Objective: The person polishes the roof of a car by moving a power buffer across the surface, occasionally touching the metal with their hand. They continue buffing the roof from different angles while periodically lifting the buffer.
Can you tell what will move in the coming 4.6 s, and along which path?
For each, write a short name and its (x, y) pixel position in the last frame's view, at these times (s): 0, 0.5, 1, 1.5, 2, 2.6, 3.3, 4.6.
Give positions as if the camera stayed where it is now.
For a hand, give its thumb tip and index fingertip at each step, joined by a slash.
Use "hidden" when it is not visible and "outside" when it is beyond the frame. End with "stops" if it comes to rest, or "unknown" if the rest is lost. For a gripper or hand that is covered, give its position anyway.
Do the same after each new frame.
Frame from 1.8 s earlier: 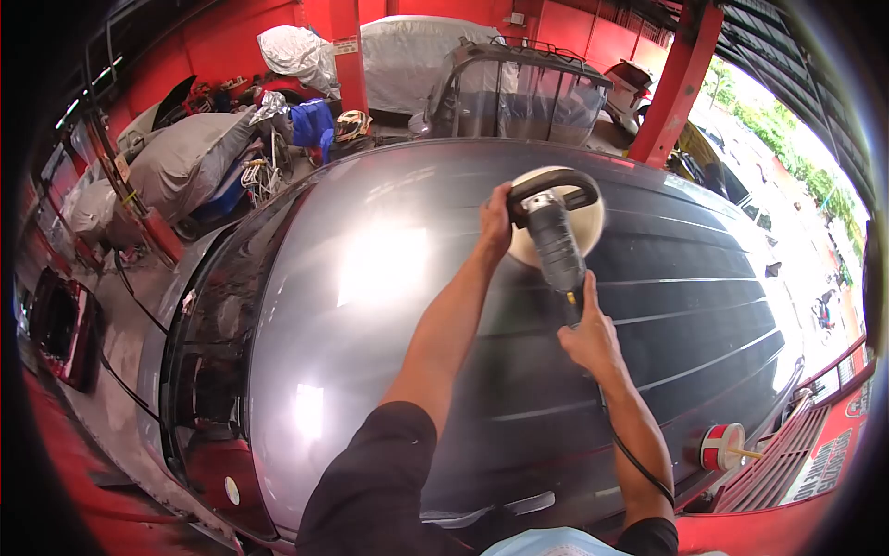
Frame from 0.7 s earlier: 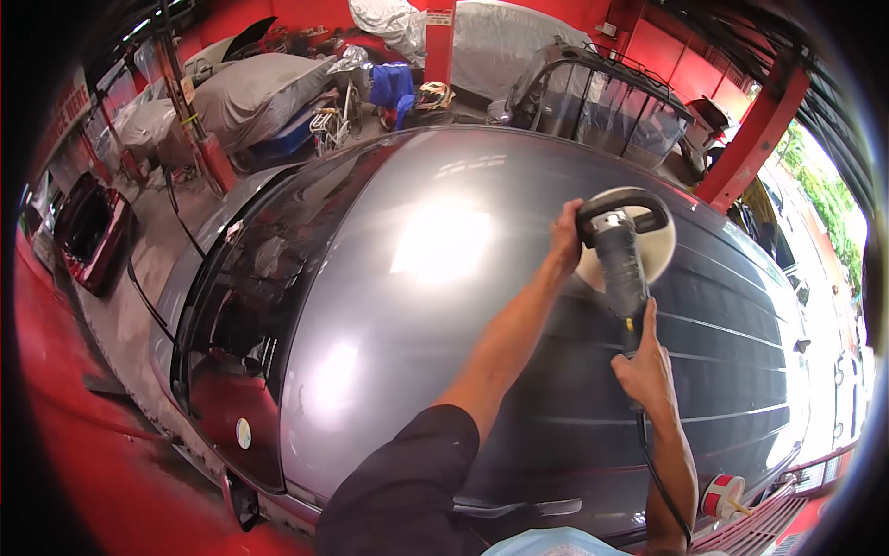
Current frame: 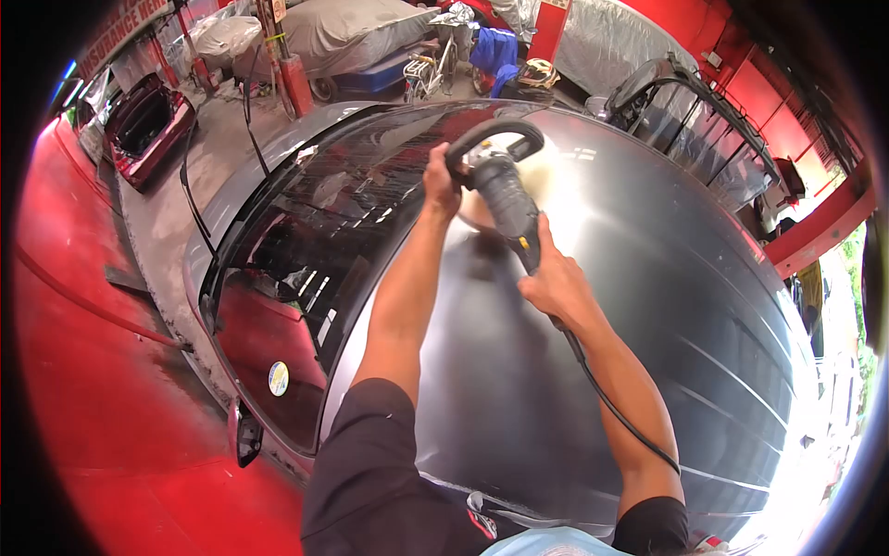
gray power buffer with round cream pad: (500, 188) (399, 251) (345, 368) (468, 254) (550, 214) (395, 384) (556, 260) (414, 442)
left hand: (441, 140)/(455, 147) (324, 224)/(343, 234) (260, 370)/(286, 372) (388, 207)/(410, 210) (486, 151)/(504, 169) (296, 377)/(321, 387) (470, 199)/(494, 210) (306, 441)/(337, 439)
right hand: (536, 279)/(551, 213) (466, 348)/(462, 272) (451, 455)/(422, 388) (522, 367)/(536, 290) (579, 323)/(598, 259) (489, 480)/(473, 415) (593, 384)/(613, 312) (518, 531)/(500, 477)

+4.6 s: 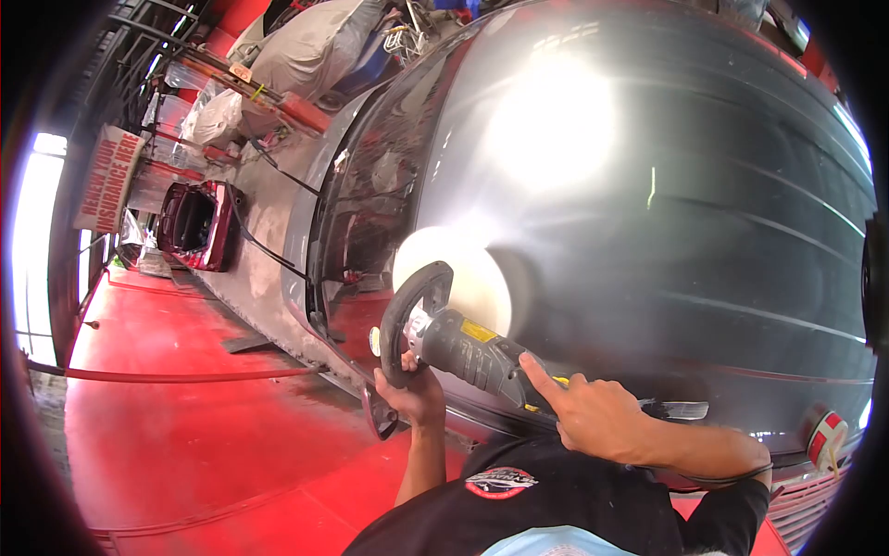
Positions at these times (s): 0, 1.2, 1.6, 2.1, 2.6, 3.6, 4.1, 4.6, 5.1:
gray power buffer with round cream pad: (447, 338) (549, 156) (501, 324) (599, 238) (633, 77) (584, 206) (608, 367) (674, 177) (662, 61)
left hand: (372, 367)/(394, 357) (447, 146)/(475, 145) (400, 346)/(432, 348) (486, 225)/(515, 214) (545, 37)/(569, 45) (477, 197)/(506, 201) (507, 381)/(542, 356) (585, 141)/(620, 155) (590, 20)/(610, 31)
right hand: (573, 414)/(533, 353) (639, 270)/(631, 182) (610, 427)/(592, 360) (666, 380)/(681, 294) (696, 188)/(698, 116) (676, 330)/(672, 244) (653, 486)/(679, 425) (725, 323)/(746, 239) (727, 166)/(728, 101)

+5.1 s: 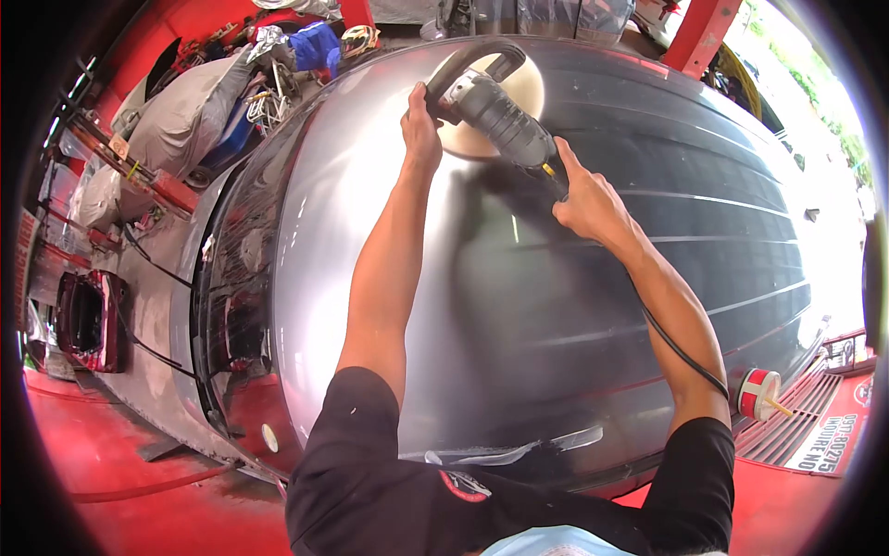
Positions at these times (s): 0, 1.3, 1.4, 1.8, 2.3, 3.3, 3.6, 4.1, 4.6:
gray power buffer with round cream pad: (490, 110) (628, 406) (611, 420) (570, 273) (541, 115) (502, 402) (635, 404) (639, 475) (442, 507)
left hand: (415, 81)/(438, 88) (585, 413)/(587, 417) (563, 429)/(572, 432) (499, 246)/(509, 242) (481, 69)/(493, 92) (401, 372)/(439, 365) (586, 349)/(600, 344) (628, 477)/(623, 483) (384, 516)/(397, 517)
right hand: (568, 204)/(566, 135) (640, 510)/(678, 455) (628, 519)/(667, 465) (626, 403)/(654, 329) (607, 220)/(609, 151) (579, 489)/(597, 428) (640, 493)/(678, 435) (629, 543)/(666, 500) (528, 552)/(535, 516)

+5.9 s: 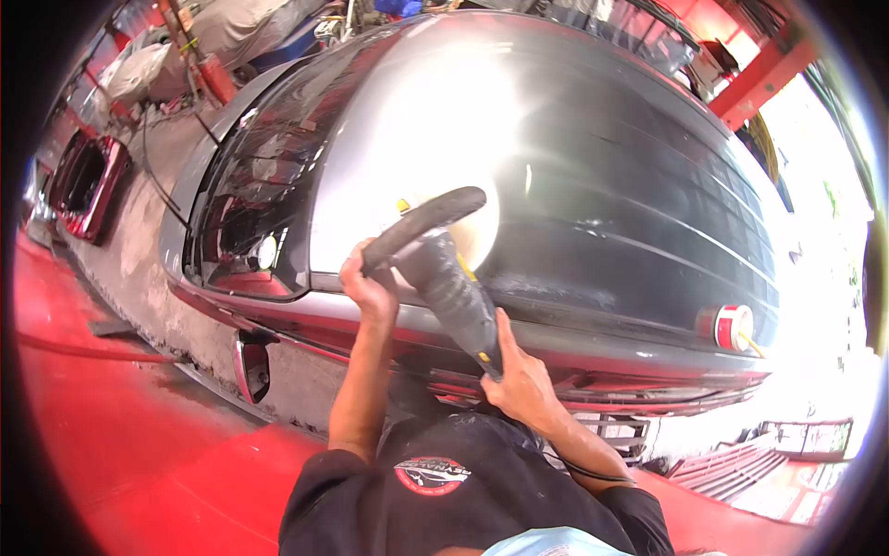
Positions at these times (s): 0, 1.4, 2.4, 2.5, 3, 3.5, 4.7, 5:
gray power buffer with round cream pad: (431, 264) (454, 274) (385, 256) (429, 262) (658, 285) (587, 284) (577, 266) (478, 257)
left hand: (347, 252)/(371, 242) (379, 277)/(411, 273) (297, 237)/(317, 234) (336, 233)/(355, 237) (641, 236)/(643, 252) (549, 249)/(552, 262) (559, 211)/(561, 217) (419, 215)/(433, 222)
right hand: (490, 373)/(507, 307) (516, 375)/(532, 311) (448, 360)/(455, 292) (482, 377)/(500, 308) (625, 400)/(673, 357) (581, 406)/(627, 356) (568, 397)/(609, 343) (512, 382)/(550, 315)

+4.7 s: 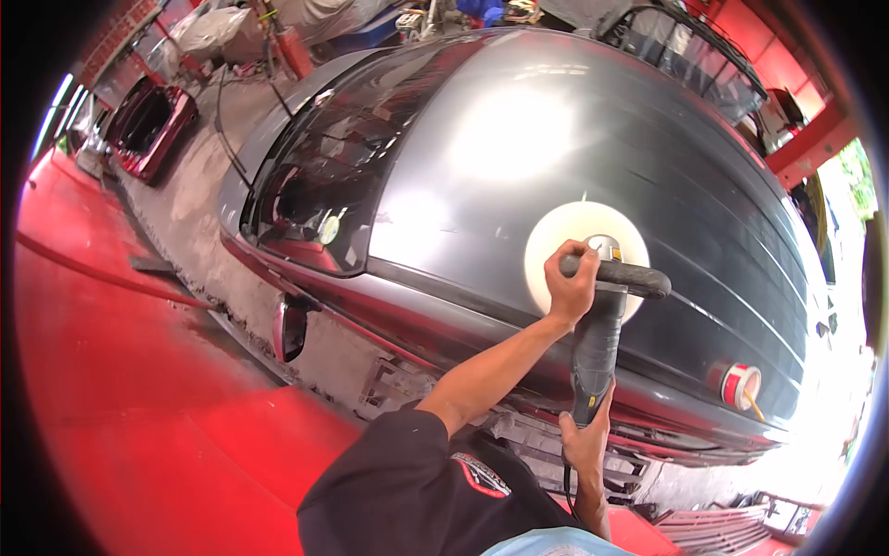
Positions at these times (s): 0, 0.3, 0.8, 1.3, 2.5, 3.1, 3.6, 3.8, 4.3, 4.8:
gray power buffer with round cream pad: (600, 299) (518, 275) (403, 226) (416, 203) (574, 191) (654, 135) (608, 95) (591, 87) (620, 104) (679, 142)
left hand: (593, 249)/(594, 254) (475, 231)/(486, 238) (344, 197)/(356, 200) (353, 159)/(370, 165) (443, 277)/(418, 260) (448, 282)/(435, 257) (448, 280)/(433, 255) unknown
right hand: (569, 412)/(616, 372) (524, 386)/(569, 336) (434, 298)/(456, 247) (429, 278)/(454, 233) (554, 272)/(606, 245) (641, 190)/(675, 165) (601, 146)/(628, 123) (586, 133)/(615, 106) (609, 149)/(641, 128) (665, 190)/(698, 172)

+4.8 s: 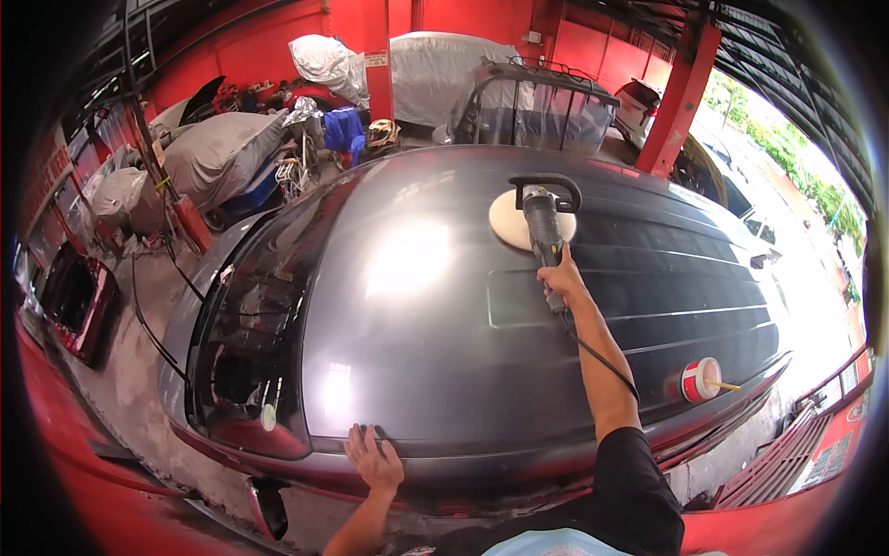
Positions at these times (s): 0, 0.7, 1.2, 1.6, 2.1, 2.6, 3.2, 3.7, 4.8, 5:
gray power buffer with round cream pad: (540, 221) (457, 220) (413, 221) (405, 231) (480, 256) (604, 259) (487, 266) (387, 254) (446, 301) (499, 301)
right hand: (544, 273)/(569, 237) (463, 278)/(487, 236) (422, 272)/(443, 230) (420, 286)/(440, 241) (493, 327)/(516, 277) (595, 317)/(626, 284) (499, 339)/(525, 293) (409, 308)/(427, 260) (466, 382)/(488, 325) (511, 382)/(537, 328)

